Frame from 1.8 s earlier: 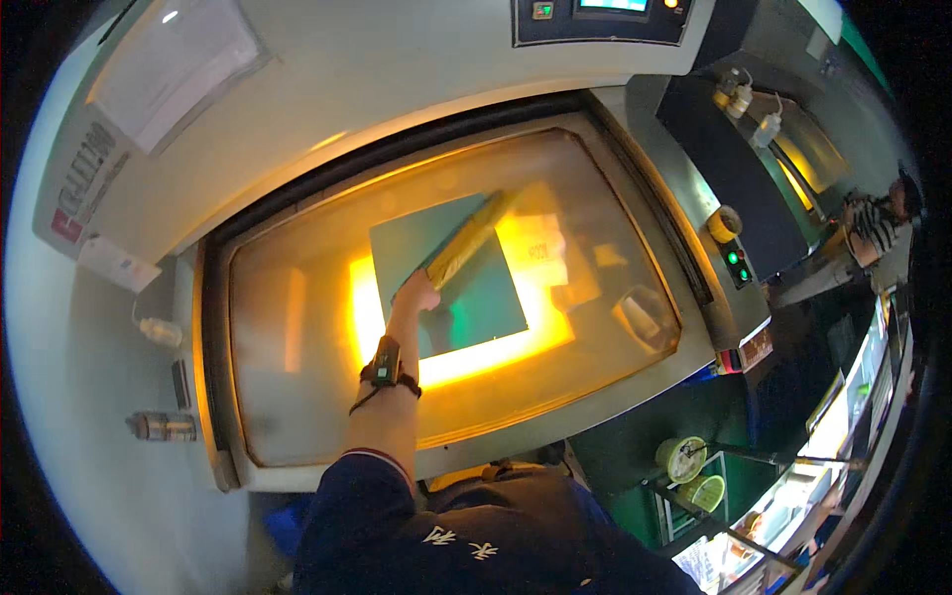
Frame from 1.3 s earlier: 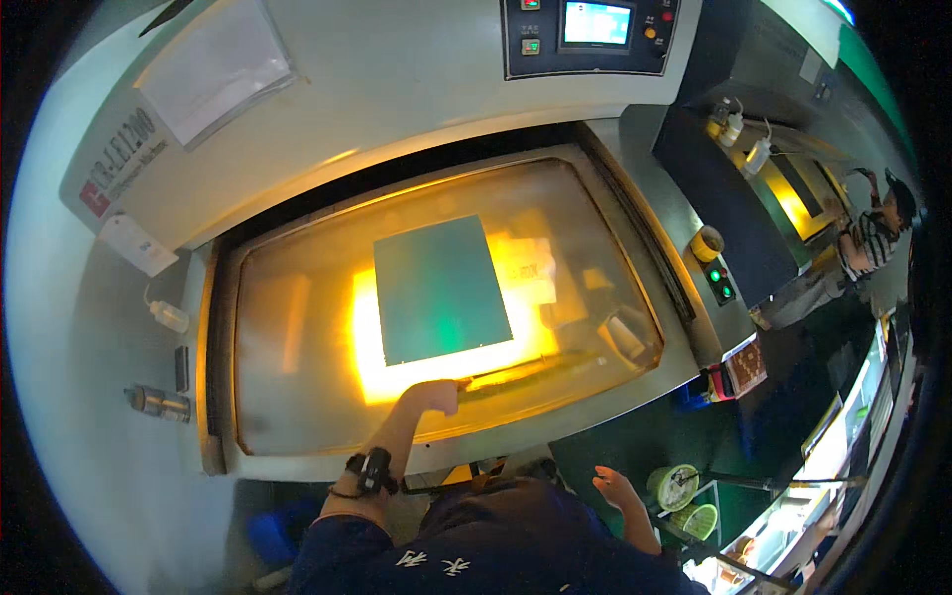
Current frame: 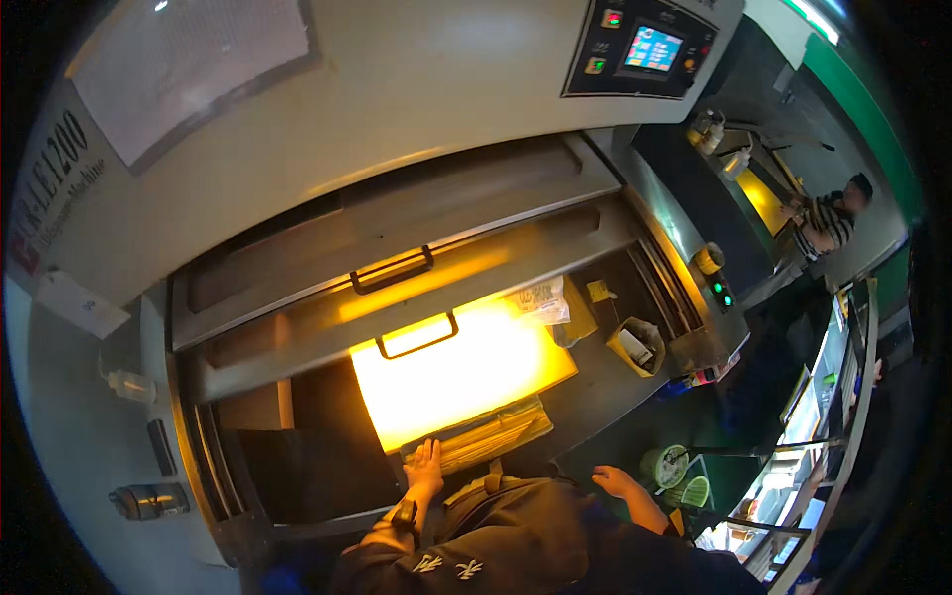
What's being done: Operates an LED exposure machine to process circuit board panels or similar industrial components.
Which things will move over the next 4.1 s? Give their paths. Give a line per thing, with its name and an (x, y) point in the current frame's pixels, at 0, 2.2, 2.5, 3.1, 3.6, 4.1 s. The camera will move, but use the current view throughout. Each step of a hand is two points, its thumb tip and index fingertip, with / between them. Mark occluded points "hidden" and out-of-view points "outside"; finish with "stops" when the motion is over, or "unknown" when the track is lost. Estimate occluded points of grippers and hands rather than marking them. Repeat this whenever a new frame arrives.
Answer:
yellow squeegee with blue edge: (483, 436) hidden hidden hidden (477, 483) (477, 483)
green circuit board panel: hidden (315, 394) (310, 383) outside outside outside
left hand: (437, 476)/(437, 441) (303, 483)/(272, 460) (312, 497)/(282, 470) (291, 459)/(278, 435) (325, 494)/(311, 467) (314, 504)/(299, 476)
right hand: (592, 479)/(594, 470) (409, 419)/(429, 415) (404, 413)/(429, 416) outside outside outside

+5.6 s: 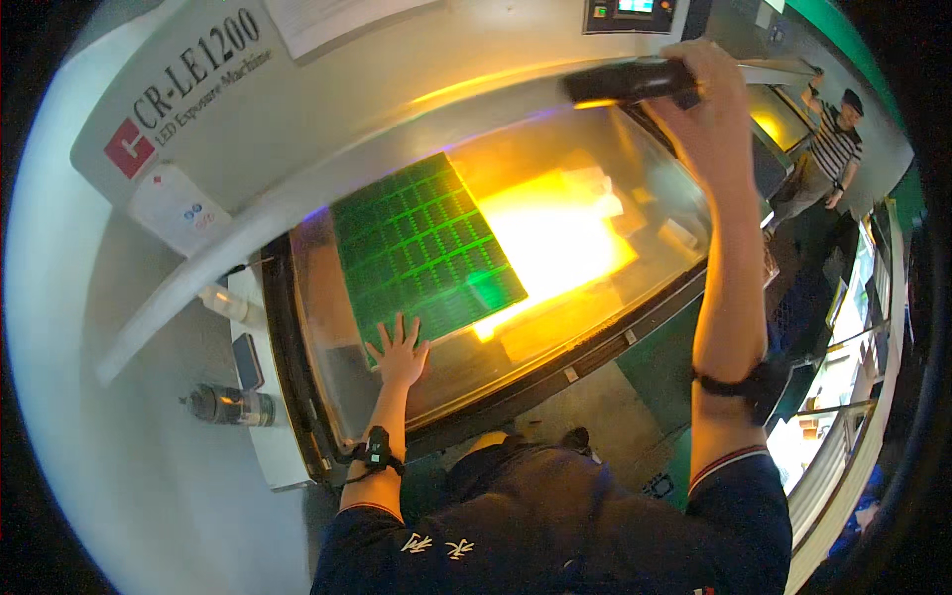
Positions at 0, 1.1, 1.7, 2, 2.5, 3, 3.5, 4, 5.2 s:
yellow squeegee with blue edge: hidden hidden hidden hidden hidden hidden (741, 380) (554, 367) (376, 210)
exposure frame with clear lid and black handle: (431, 137) (497, 253) (491, 261) stops
left hand: (427, 342)/(415, 319) (462, 318)/(441, 300) (454, 327)/(429, 311) (454, 325)/(430, 309) (452, 329)/(428, 312) (457, 322)/(431, 305) (457, 317)/(430, 300) (508, 422)/(499, 376) (334, 229)/(338, 205)
right hand: (653, 89)/(664, 46) (602, 404)/(611, 391) (648, 383)/(646, 389) (619, 336)/(621, 328) (612, 345)/(616, 337) (642, 384)/(641, 379) (737, 450)/(742, 434) (627, 342)/(604, 334) (424, 192)/(402, 184)

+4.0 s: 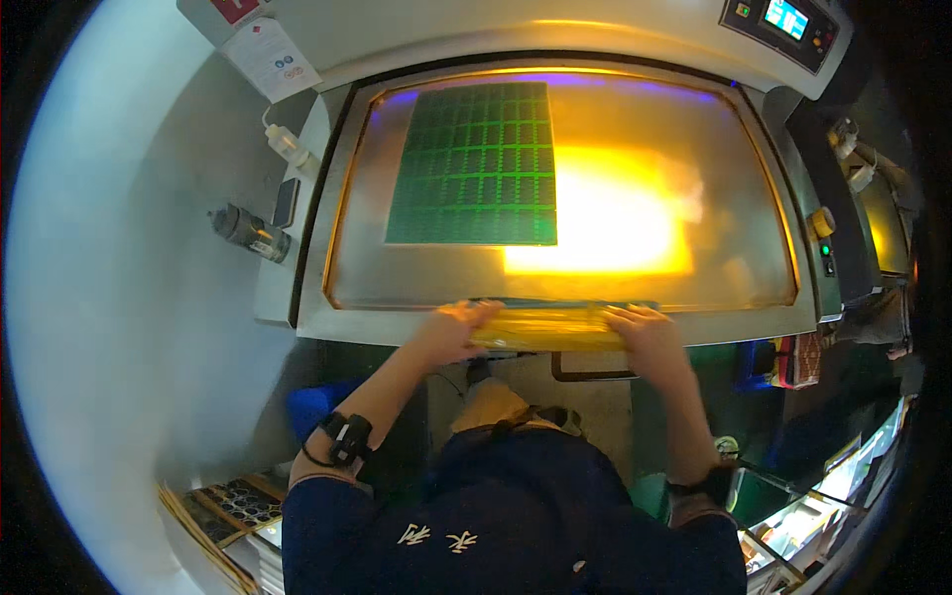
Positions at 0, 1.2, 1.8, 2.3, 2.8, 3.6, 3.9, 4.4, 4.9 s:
yellow squeegee with blue edge: (553, 326) (456, 100) (477, 266) (526, 204) (524, 78) (516, 210) (479, 133) (521, 78) (521, 115)
left hand: (480, 350)/(495, 302) (422, 113)/(434, 94) (405, 292)/(427, 264) (448, 231)/(470, 206) (472, 100)/(487, 86) (431, 316)/(457, 283) (392, 230)/(414, 203) (466, 98)/(487, 81) (458, 161)/(479, 137)
right hand: (630, 340)/(612, 318) (519, 111)/(500, 96) (543, 298)/(522, 265) (595, 229)/(566, 202) (581, 97)/(560, 80) (578, 326)/(559, 295) (509, 225)/(500, 198) (574, 91)/(553, 76) (583, 161)/(562, 136)

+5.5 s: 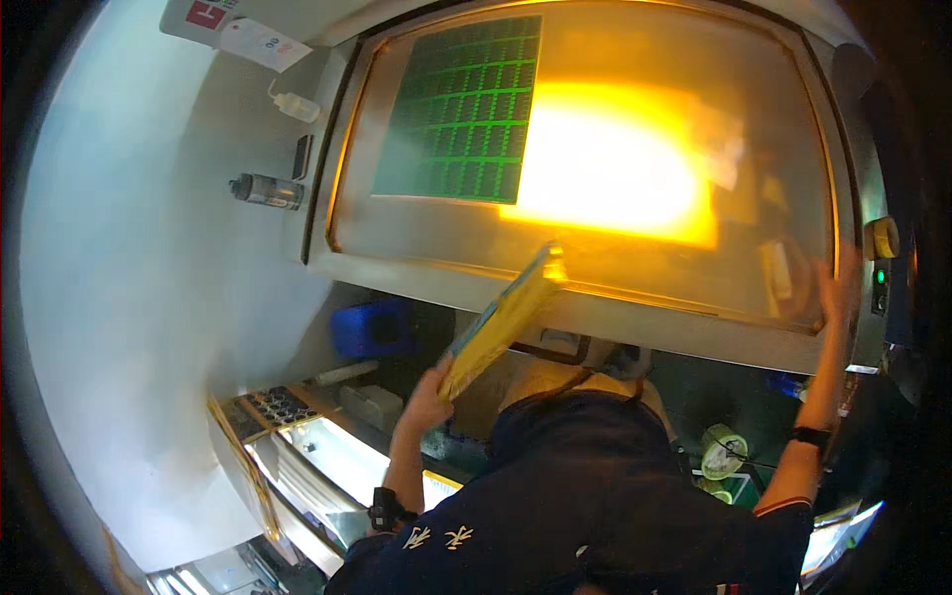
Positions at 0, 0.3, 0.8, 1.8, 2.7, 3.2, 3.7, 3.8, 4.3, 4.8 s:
yellow squeegee with blue edge: (503, 323) (458, 397) (537, 341) (587, 277) (587, 277) (587, 277) (587, 277) (587, 277) hidden hidden
exposure frame with clear lid and black handle: hidden hidden hidden hidden hidden hidden (525, 117) (532, 114) (546, 162) (475, 141)
exposure frame with clear lid and black handle: (588, 161) (588, 161) (588, 161) (519, 179) (512, 123) (510, 56) (397, 48) (397, 48) hidden hidden
left hand: (449, 402)/(450, 360) (489, 463)/(483, 448) (523, 361)/(526, 333) (417, 195)/(393, 181) (512, 343)/(532, 327) (474, 412)/(476, 398) (352, 310)/(353, 306) (348, 311)/(351, 308) (405, 331)/(421, 308) (291, 217)/(311, 186)
right hand: (811, 262)/(829, 242) (858, 296)/(884, 294) (858, 290)/(876, 277) (621, 303)/(632, 276) (627, 181)/(628, 159) (611, 114)/(613, 90) (570, 222)/(572, 194) (561, 251)/(574, 231) (525, 342)/(557, 332) (435, 355)/(483, 383)

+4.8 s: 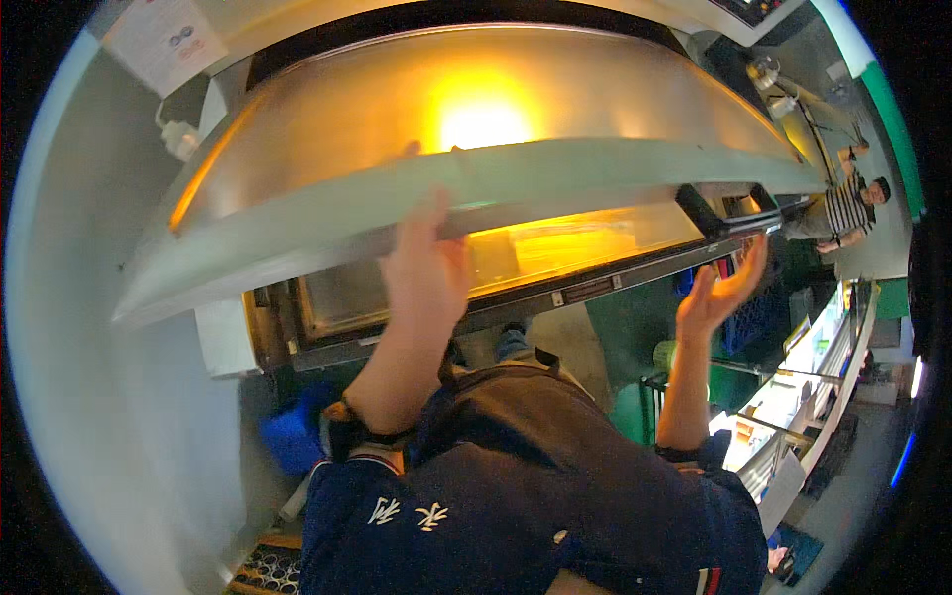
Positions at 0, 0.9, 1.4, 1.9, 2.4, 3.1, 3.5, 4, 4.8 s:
plain teal panel: hidden hidden (546, 179) (571, 187) (730, 382) (753, 443) (761, 475) (761, 475) hidden
gray patterned circuit panel: hidden hidden hidden (781, 495) (781, 495) (781, 495) (789, 475) (794, 314) (588, 167)
exposure frame with clear lid and black handle: (483, 134) (694, 49) (669, 45) stops
left hand: (423, 190)/(413, 152) (253, 90)/(271, 80) (451, 175)/(441, 172) (493, 268)/(486, 220) (482, 238)/(486, 214) (479, 250)/(462, 223) (485, 266)/(467, 239) (513, 298)/(495, 263) (581, 225)/(568, 196)
right hand: (708, 266)/(761, 244) (598, 181)/(622, 175) (592, 176)/(623, 172) (592, 250)/(591, 259) (686, 438)/(678, 430) (752, 485)/(771, 485) (748, 497)/(760, 490) (792, 388)/(791, 377) (596, 224)/(590, 202)

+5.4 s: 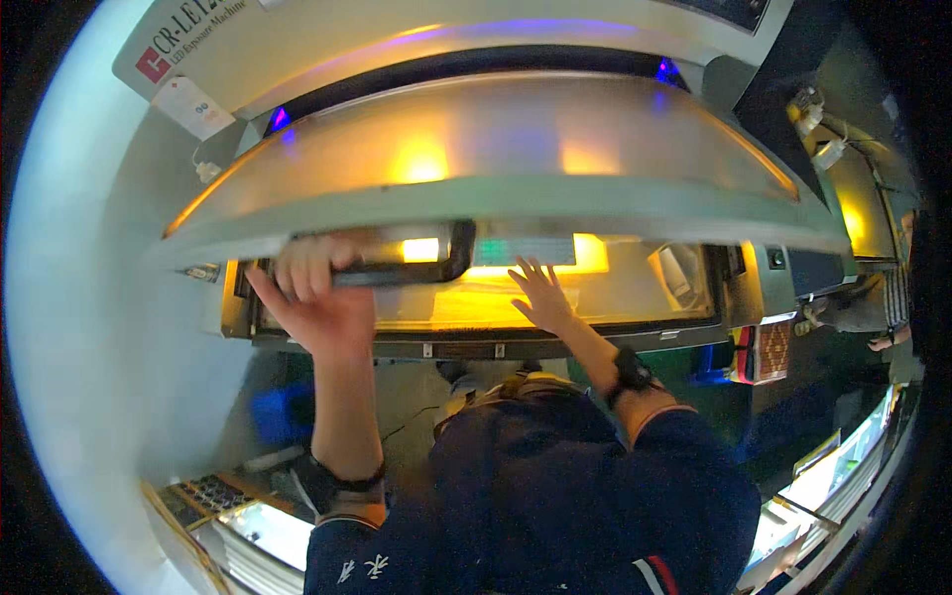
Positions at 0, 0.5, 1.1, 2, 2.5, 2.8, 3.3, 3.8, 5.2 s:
yellow squeegee with blue edge: hidden hidden hidden (507, 314) (547, 357) (584, 418) (612, 345) (515, 300) (519, 315)
gray patterned circuit panel: (524, 248) (501, 187) stops
exposure frame with clear lid and black handle: (483, 156) (496, 210) (456, 208) (482, 209) stops
left hand: (248, 268)/(284, 294) (405, 372)/(426, 373) (451, 376)/(443, 378) (454, 428)/(456, 415) (338, 425)/(346, 416) (335, 403)/(343, 400) (406, 346)/(377, 313) (446, 313)/(462, 284) (449, 334)/(469, 301)
right hand: (514, 300)/(511, 271) (577, 339)/(571, 337) (544, 264)/(540, 237) (543, 354)/(546, 337) (556, 373)/(557, 360) (577, 474)/(579, 471) (640, 426)/(642, 406) (576, 312)/(562, 284) (585, 324)/(572, 299)

